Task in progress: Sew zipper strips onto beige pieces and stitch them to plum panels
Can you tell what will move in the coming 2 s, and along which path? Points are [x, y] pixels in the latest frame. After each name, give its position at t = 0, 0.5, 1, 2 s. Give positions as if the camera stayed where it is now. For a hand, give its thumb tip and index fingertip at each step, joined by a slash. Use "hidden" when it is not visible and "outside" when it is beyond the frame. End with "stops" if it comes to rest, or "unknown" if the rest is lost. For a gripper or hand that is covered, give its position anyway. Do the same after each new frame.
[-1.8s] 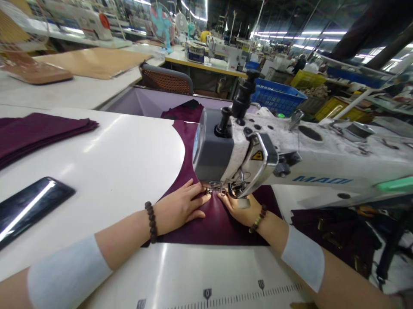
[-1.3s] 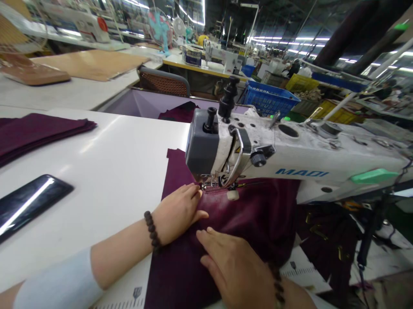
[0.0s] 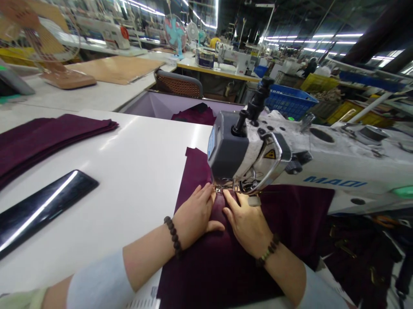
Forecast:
plum fabric panel: [221, 240] [224, 236] [224, 232] [219, 238]
left hand: [223, 232]/[218, 193] [222, 227]/[219, 195] [222, 220]/[218, 191] [201, 239]/[196, 200]
right hand: [225, 208]/[223, 191] [223, 206]/[223, 190] [224, 202]/[223, 190] [251, 231]/[248, 208]

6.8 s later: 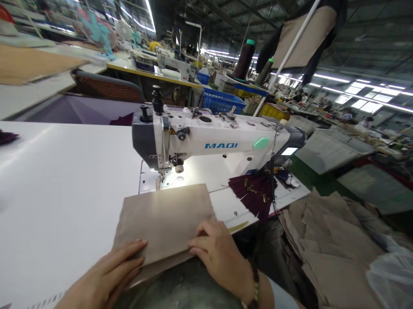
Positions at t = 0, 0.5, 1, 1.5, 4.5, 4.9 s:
beige fabric piece: [166, 226] [168, 229] [198, 220] [192, 213] [192, 202] [186, 206]
left hand: [134, 273]/[138, 263] [102, 284]/[131, 263] [161, 202]/[173, 194] [160, 194]/[160, 189] unknown
right hand: [190, 250]/[189, 249] [196, 235]/[200, 234] [171, 229]/[163, 208] [169, 203]/[162, 190] [165, 228]/[162, 233] [171, 203]/[161, 195]

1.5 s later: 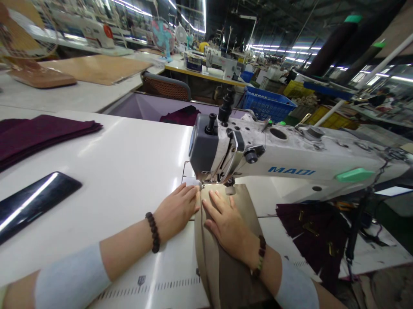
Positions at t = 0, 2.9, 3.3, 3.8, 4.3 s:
beige fabric piece: [232, 240] [235, 229] [228, 231] [230, 255] [231, 269]
plum zipper strip: hidden [206, 228] [203, 230] [206, 253] [203, 260]
right hand: [209, 219]/[202, 200] [204, 254]/[201, 257] [212, 222]/[202, 209] [209, 225]/[202, 207] [207, 231]/[196, 211]

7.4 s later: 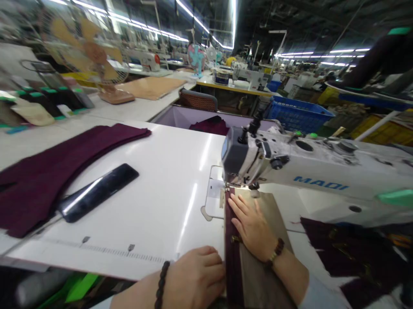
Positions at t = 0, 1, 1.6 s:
beige fabric piece: [258, 249] [256, 218] [256, 218]
plum zipper strip: [232, 242] [230, 234] [230, 234]
plum fabric panel: [58, 163] [29, 160] [164, 228]
left hand: [227, 285]/[219, 288] [31, 127]/[37, 140] [200, 220]/[199, 213]

